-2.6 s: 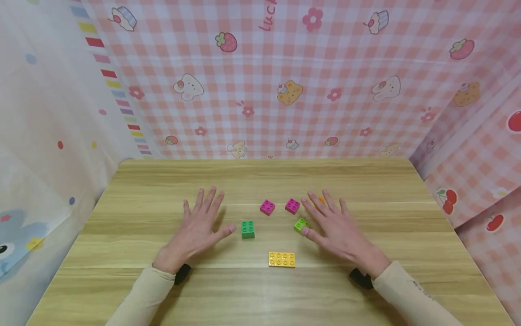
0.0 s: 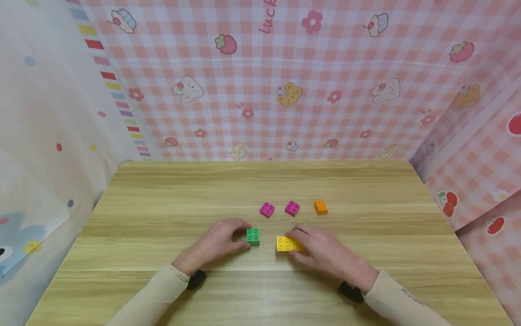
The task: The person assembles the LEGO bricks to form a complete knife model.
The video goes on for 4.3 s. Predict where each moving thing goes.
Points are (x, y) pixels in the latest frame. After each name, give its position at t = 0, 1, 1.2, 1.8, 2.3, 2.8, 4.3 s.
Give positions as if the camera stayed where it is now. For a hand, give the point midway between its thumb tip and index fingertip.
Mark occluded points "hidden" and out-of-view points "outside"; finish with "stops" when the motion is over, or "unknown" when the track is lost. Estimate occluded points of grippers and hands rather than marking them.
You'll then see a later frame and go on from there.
dark green square brick: (253, 236) (268, 245) (268, 245) (266, 250) stops
long yellow brick: (289, 244) (290, 235) (287, 236) (273, 238) (270, 240) stops
left hand: (251, 234) (264, 241) (264, 241) (254, 234) (251, 234) (252, 236) (259, 240)
right hand: (285, 242) (286, 233) (283, 233) (271, 236) (267, 238) (266, 239) (271, 240)

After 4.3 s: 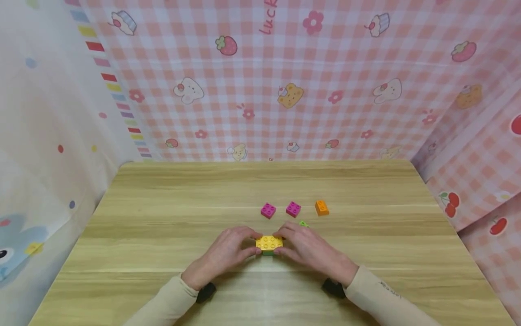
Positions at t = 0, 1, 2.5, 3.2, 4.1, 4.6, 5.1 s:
lime green square brick: (304, 225) (304, 225) (302, 231) (300, 229) (286, 236) (277, 239) (273, 240)
right hand: (272, 241) (288, 229) (299, 228) (296, 227) (283, 233) (274, 237) (270, 238)

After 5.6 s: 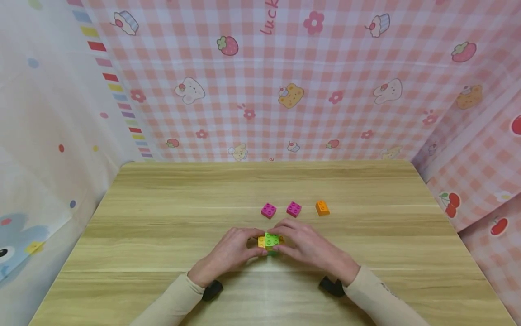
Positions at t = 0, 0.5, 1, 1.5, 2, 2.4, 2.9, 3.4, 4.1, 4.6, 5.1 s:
magenta square brick: (294, 209) (294, 209) (294, 209) (294, 209) (294, 209) (294, 209) (293, 208) (293, 210) (294, 215) (292, 219) (288, 224)
right hand: (269, 238) (269, 240) (270, 235) (284, 222) (289, 213) (289, 207) (288, 207) (289, 208) (291, 213) (287, 217) (285, 222)

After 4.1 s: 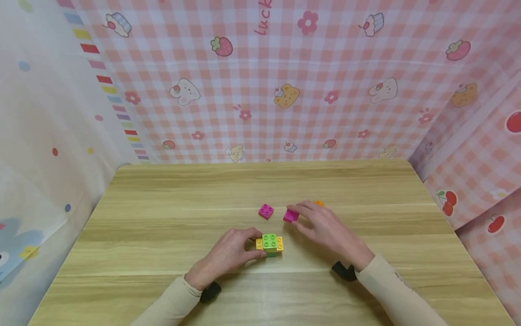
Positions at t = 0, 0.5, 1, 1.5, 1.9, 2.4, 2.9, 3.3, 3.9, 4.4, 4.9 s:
magenta square brick: (291, 216) (288, 220) (284, 225) (279, 229) (275, 233) (271, 237) stops
right hand: (288, 213) (284, 217) (281, 223) (276, 226) (272, 230) (269, 234) (268, 237) (267, 239) (266, 234) (270, 222) (269, 214)

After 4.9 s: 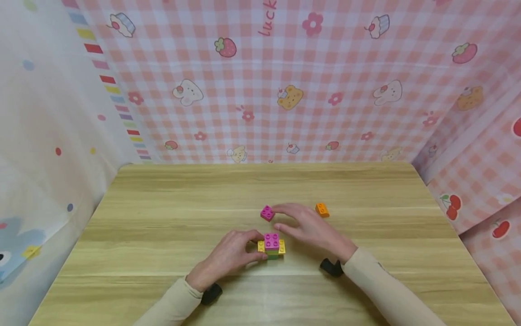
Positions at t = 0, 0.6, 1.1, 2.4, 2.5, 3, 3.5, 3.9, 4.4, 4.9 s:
magenta square brick: (268, 213) (268, 213) (268, 213) (277, 214) (277, 214) (278, 217) (277, 222) (276, 226) (275, 233) (273, 238)
right hand: (271, 216) (263, 210) (261, 211) (272, 212) (272, 213) (274, 214) (273, 220) (272, 225) (270, 232) (268, 237)

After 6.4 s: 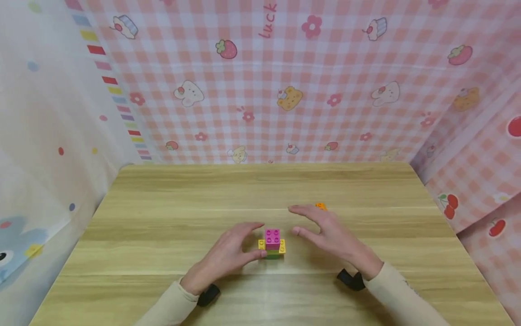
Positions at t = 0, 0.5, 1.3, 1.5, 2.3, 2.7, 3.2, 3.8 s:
orange sloped brick: (321, 207) (321, 207) (321, 211) (320, 211) (319, 215) (313, 219) (303, 223) (289, 227)
right hand: (288, 217) (309, 204) (315, 208) (315, 207) (315, 211) (311, 216) (302, 220) (288, 224)

